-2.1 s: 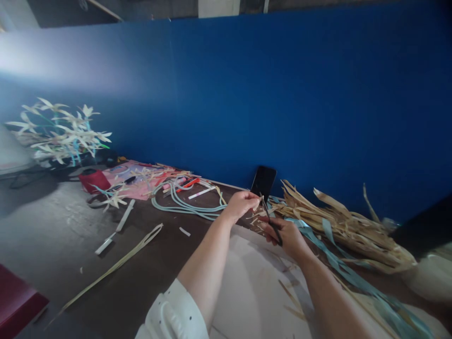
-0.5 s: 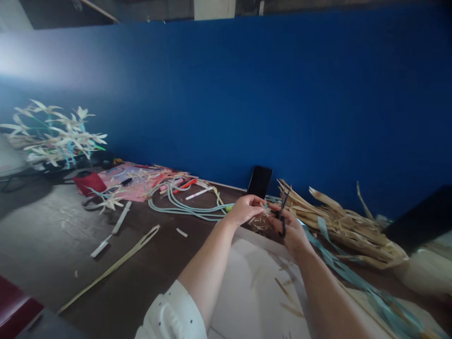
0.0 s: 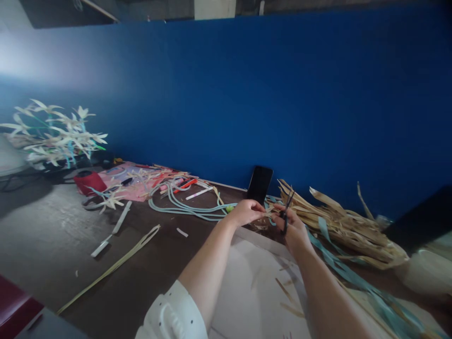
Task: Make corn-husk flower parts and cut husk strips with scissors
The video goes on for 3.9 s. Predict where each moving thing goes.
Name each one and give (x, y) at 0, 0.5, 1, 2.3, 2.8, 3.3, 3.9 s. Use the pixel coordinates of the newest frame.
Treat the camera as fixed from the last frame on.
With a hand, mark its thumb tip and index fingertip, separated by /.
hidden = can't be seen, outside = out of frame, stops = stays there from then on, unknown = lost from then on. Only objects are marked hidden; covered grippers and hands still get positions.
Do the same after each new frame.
black scissors: (285, 213) (282, 212) (273, 215) (272, 217) (287, 212) (286, 212) (291, 211)
small pale corn-husk piece: (268, 214) (267, 215) (261, 200) (259, 199) (267, 208) (269, 213) (273, 211)
left hand: (266, 215)/(265, 213) (266, 218)/(264, 217) (262, 202)/(261, 204) (261, 196)/(256, 196) (267, 209)/(265, 207) (268, 216)/(267, 214) (272, 217)/(274, 212)
right hand: (272, 215)/(275, 205) (268, 217)/(272, 207) (264, 218)/(260, 214) (262, 220)/(259, 215) (273, 213)/(275, 203) (271, 214)/(274, 205) (277, 213)/(278, 205)

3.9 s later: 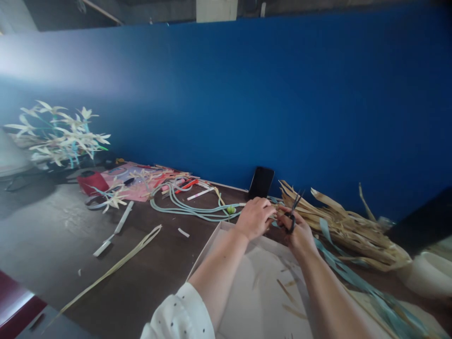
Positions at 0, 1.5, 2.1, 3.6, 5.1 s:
black scissors: (292, 212) (289, 214) (273, 216) (270, 219) (291, 213)
small pale corn-husk piece: (274, 212) (271, 214) (263, 199) (260, 198) (273, 209)
left hand: (273, 218)/(275, 213) (272, 217)/(270, 221) (263, 201)/(264, 203) (261, 197)/(261, 202) (274, 218)/(272, 212)
right hand: (278, 214)/(280, 206) (275, 216)/(279, 204) (265, 220)/(262, 215) (260, 223)/(258, 219) (278, 214)/(280, 203)

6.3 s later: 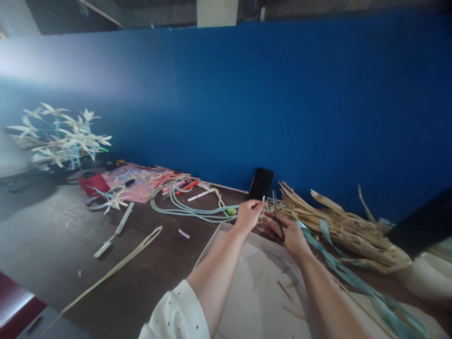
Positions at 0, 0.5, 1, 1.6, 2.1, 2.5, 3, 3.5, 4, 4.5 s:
black scissors: (277, 217) (272, 220) (272, 221) (271, 220) (284, 214) (296, 213) (317, 210) (324, 237) stops
small pale corn-husk piece: (263, 201) (262, 199) (263, 199) (263, 198) (263, 199) (264, 204) (266, 210) (266, 209) (264, 202) (275, 261)
left hand: (265, 204)/(267, 206) (263, 202)/(265, 205) (263, 203)/(266, 206) (263, 203)/(266, 205) (265, 203)/(268, 203) (265, 208)/(266, 212) (265, 213)/(267, 214) (265, 212)/(268, 214) (264, 207)/(267, 208) (281, 264)/(276, 264)
right hand: (266, 219)/(264, 213) (262, 224)/(259, 220) (262, 223)/(260, 220) (262, 224)/(259, 220) (272, 215)/(271, 211) (284, 208)/(284, 206) (304, 201)/(300, 204) (310, 228)/(306, 232) stops

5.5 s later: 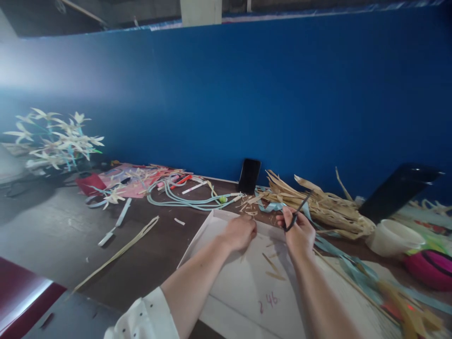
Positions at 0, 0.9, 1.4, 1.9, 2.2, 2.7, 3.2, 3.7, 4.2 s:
black scissors: (296, 213) (298, 213) (297, 213) (306, 214) (317, 217) (323, 217) (318, 217) stops
left hand: (254, 233)/(254, 234) (264, 245)/(263, 243) (261, 240)/(263, 239) (253, 228)/(254, 229) (252, 232)/(253, 232) (254, 233)/(255, 233) (252, 233)/(254, 235) (261, 237)/(259, 238) (261, 223)/(260, 225)
right hand: (283, 207)/(283, 208) (284, 207)/(285, 208) (283, 208)/(285, 209) (292, 207)/(293, 208) (302, 206)/(303, 208) (309, 205)/(308, 210) (303, 206)/(303, 209) stops

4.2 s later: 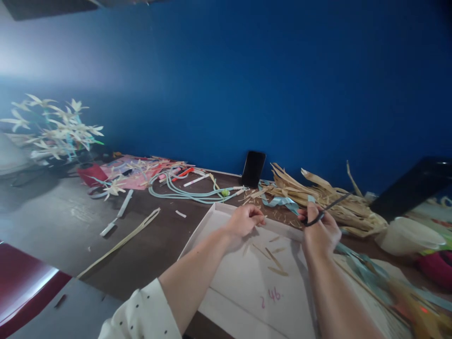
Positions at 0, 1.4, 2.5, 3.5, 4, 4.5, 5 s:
black scissors: (323, 212) (322, 211) (317, 210) (313, 209) (308, 211) stops
shallow white cardboard tray: (251, 265) (251, 265) (251, 265) (249, 268) (248, 272) stops
left hand: (265, 217)/(264, 220) (249, 208)/(252, 207) (245, 209)/(243, 216) (257, 211)/(247, 216) (256, 214)/(249, 221) (256, 211)/(256, 216) (260, 210)/(262, 210)
right hand: (308, 202)/(308, 204) (307, 202)/(307, 204) (302, 203)/(303, 204) (298, 203)/(299, 203) (293, 203)/(295, 204) stops

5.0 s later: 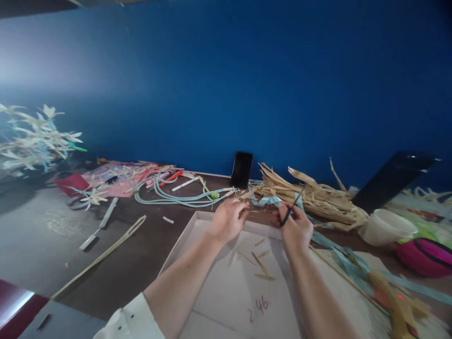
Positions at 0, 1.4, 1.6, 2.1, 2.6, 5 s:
black scissors: (292, 207) (252, 207) (250, 205) (243, 202) (243, 203) hidden
left hand: (247, 212)/(249, 211) (253, 210)/(252, 212) (251, 209)/(249, 213) (242, 202)/(243, 203) (243, 201)/(247, 200) (248, 216)/(244, 221)
right hand: (279, 203)/(280, 203) (256, 223)/(254, 201) (252, 225)/(250, 202) (250, 216)/(251, 200) (250, 218)/(248, 202) unknown

